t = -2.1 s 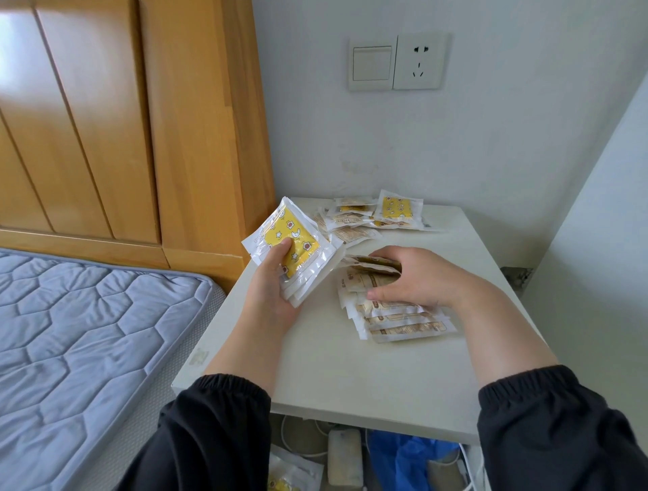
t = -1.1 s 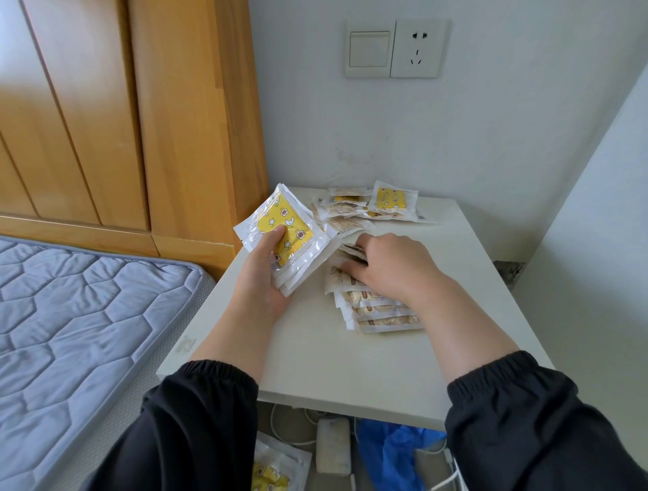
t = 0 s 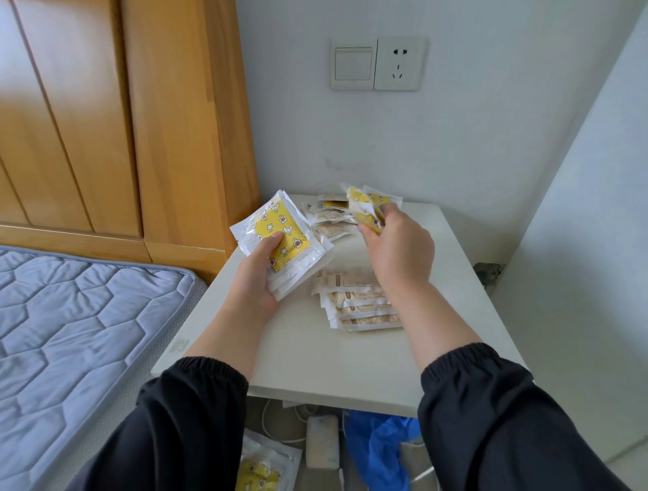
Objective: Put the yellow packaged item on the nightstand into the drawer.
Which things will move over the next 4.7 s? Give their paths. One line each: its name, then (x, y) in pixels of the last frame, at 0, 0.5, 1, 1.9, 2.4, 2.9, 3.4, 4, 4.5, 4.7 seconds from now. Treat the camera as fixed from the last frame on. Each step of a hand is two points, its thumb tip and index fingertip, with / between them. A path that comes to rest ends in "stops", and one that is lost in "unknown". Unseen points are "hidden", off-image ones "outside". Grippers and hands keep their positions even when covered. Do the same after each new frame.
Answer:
bunch of yellow packets: (282, 242) (321, 269) (365, 468) outside outside outside outside outside outside outside
bunch of yellow packets: (366, 209) (459, 238) outside outside outside outside outside outside outside outside
left hand: (288, 234)/(290, 233) (328, 259)/(321, 249) (380, 471)/(376, 434) outside/(300, 477) outside/(299, 477) outside/(298, 474) outside/(299, 470) outside outside outside/(295, 488)
right hand: (364, 219)/(380, 215) (421, 215)/(430, 233) (450, 429)/(451, 428) outside outside outside outside outside outside outside

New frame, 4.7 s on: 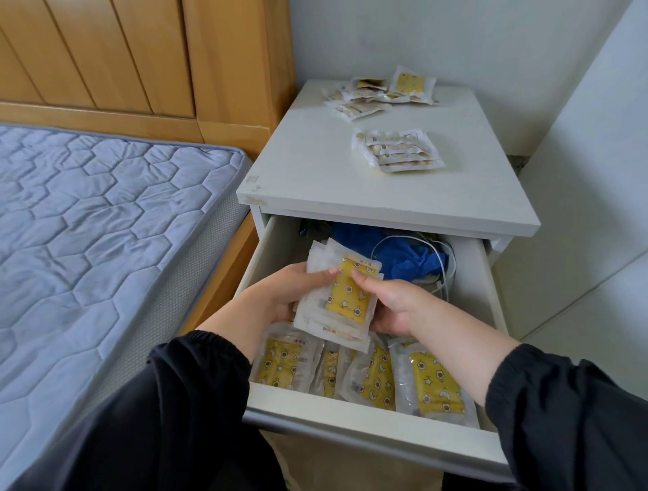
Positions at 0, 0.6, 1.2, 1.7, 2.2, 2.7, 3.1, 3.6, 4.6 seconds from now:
bunch of yellow packets: (342, 294) (346, 309) (382, 312) (378, 320) (383, 311) (381, 292) (364, 306) (364, 311) (361, 305)
left hand: (341, 272)/(339, 279) (316, 298)/(308, 282) (339, 308)/(348, 306) (340, 308)/(342, 310) (346, 297)/(342, 291) (344, 299)/(344, 294) (338, 297)/(334, 304) (344, 302)/(332, 307) (347, 158)/(345, 141)
right hand: (343, 278)/(341, 286) (345, 297)/(358, 300) (392, 296)/(400, 294) (389, 305)/(398, 299) (399, 294)/(406, 287) (396, 277)/(396, 271) (368, 291)/(379, 285) (373, 306)/(381, 313) (430, 161)/(436, 141)

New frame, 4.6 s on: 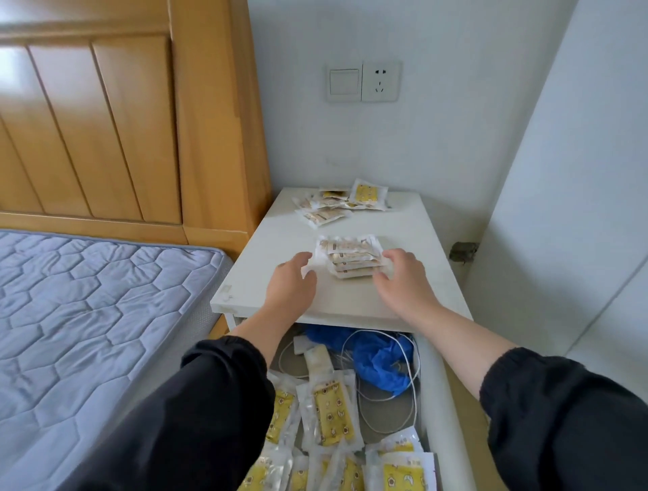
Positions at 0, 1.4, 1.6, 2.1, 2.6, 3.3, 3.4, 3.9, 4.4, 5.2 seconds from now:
stack of yellow packets: (350, 256) (348, 259) (351, 272) (360, 357) (325, 432) (317, 420) (312, 422) (281, 464) (252, 490) outside
left hand: (309, 267)/(308, 251) (331, 253)/(335, 247) (331, 252)/(342, 255) (340, 330)/(323, 345) (320, 401)/(320, 397) (314, 393)/(313, 389) (309, 395)/(307, 391) (277, 426)/(275, 415) (244, 452)/(249, 433) (246, 490)/(271, 432)
right hand: (378, 270)/(383, 251) (365, 276)/(360, 255) (365, 286)/(369, 277) (360, 347)/(368, 342) (329, 422)/(324, 418) (323, 417)/(310, 411) (322, 419)/(307, 410) (297, 457)/(290, 446) (259, 477)/(273, 475) outside

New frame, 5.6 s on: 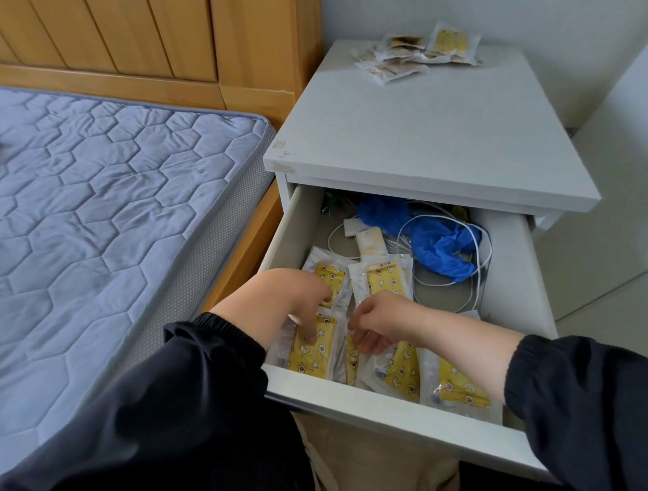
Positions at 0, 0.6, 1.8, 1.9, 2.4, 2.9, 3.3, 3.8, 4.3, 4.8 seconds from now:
bunch of yellow packets: (452, 43) (452, 43) (452, 43) (452, 43) (442, 44) (443, 63) (458, 89) (478, 89) (473, 85) (495, 57)
bunch of yellow packets: (403, 46) (403, 46) (403, 46) (403, 46) (409, 49) (412, 65) (416, 81) stops
small pile of yellow and white packets: (390, 70) (390, 70) (390, 70) (390, 70) (404, 74) (412, 91) (425, 111) (440, 82) stops
left hand: (316, 339)/(332, 295) (380, 262)/(382, 245) (394, 48)/(386, 16) (395, 42)/(386, 15) (412, 62)/(410, 37) (419, 84)/(418, 53) (425, 114)/(420, 79) (425, 99)/(415, 68) (425, 105)/(412, 70) (425, 104)/(414, 92)
right hand: (354, 326)/(348, 331) (423, 236)/(405, 239) (443, 51)/(465, 27) (449, 41)/(467, 23) (433, 52)/(441, 35) (432, 67)/(443, 50) (453, 91)/(460, 71) (475, 92)/(491, 93) (454, 104)/(469, 72) (508, 67)/(509, 40)

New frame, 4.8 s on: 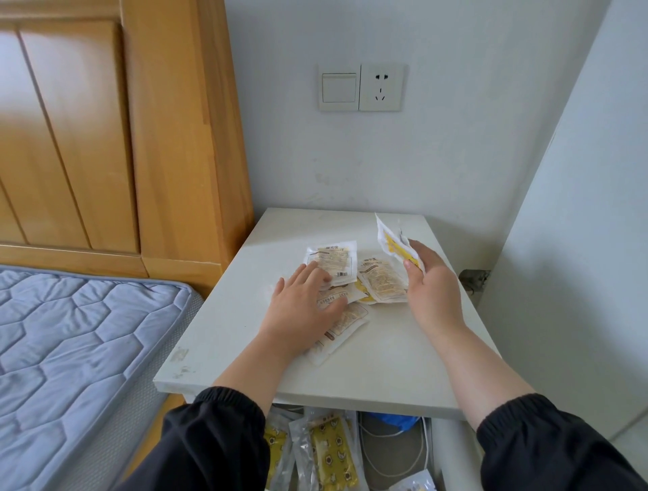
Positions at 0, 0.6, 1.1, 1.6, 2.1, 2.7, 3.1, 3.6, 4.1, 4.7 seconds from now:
bunch of yellow packets: (399, 248) (379, 270) (374, 274) (374, 279) (391, 249) (416, 261) (413, 261) (413, 261) (411, 269) (468, 341)
bunch of yellow packets: (332, 265) (332, 267) (330, 266) (331, 264) (331, 263) (343, 271) (344, 270) (330, 251) (313, 248) (363, 348)
left hand: (342, 294)/(332, 278) (348, 299)/(329, 260) (349, 299)/(323, 260) (347, 298)/(323, 261) (345, 298)/(323, 260) (356, 301)/(339, 266) (336, 297)/(343, 267) (314, 255)/(320, 263) (308, 231)/(305, 236) (373, 324)/(357, 332)
right hand: (411, 259)/(407, 236) (364, 270)/(384, 270) (370, 296)/(384, 269) (390, 291)/(387, 273) (395, 255)/(399, 255) (410, 255)/(410, 250) (405, 254)/(405, 251) (406, 255)/(404, 249) (404, 262)/(400, 258) (451, 332)/(448, 317)

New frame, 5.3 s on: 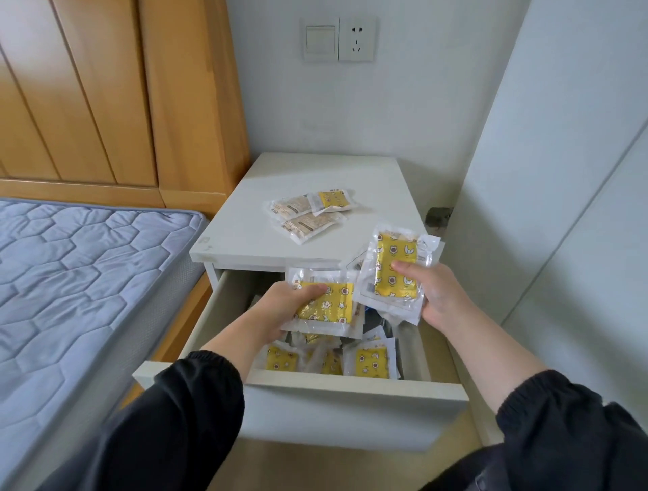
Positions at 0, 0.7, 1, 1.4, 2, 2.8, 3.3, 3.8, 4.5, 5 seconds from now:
bunch of yellow packets: (396, 269) (375, 313) (352, 331) (331, 344) (313, 420) (293, 427) (305, 433) stops
bunch of yellow packets: (324, 302) (313, 334) (285, 340) (262, 328) (261, 321) (263, 320) (266, 324) (286, 327) (304, 314) (268, 342)
left hand: (337, 281)/(317, 307) (319, 319)/(302, 329) (291, 327)/(271, 335) (264, 313)/(250, 323) (264, 305)/(254, 314) (264, 304)/(254, 309) (267, 307)/(254, 320) (289, 313)/(277, 326) (253, 309)/(251, 292) (250, 360)/(241, 332)
right hand: (385, 266)/(387, 256) (363, 308)/(379, 308) (356, 334)/(363, 322) (343, 350)/(346, 346) (329, 423)/(338, 405) (304, 424)/(320, 402) (320, 422)/(327, 391) (302, 330)/(302, 318) (313, 316)/(313, 309) (267, 334)/(280, 316)

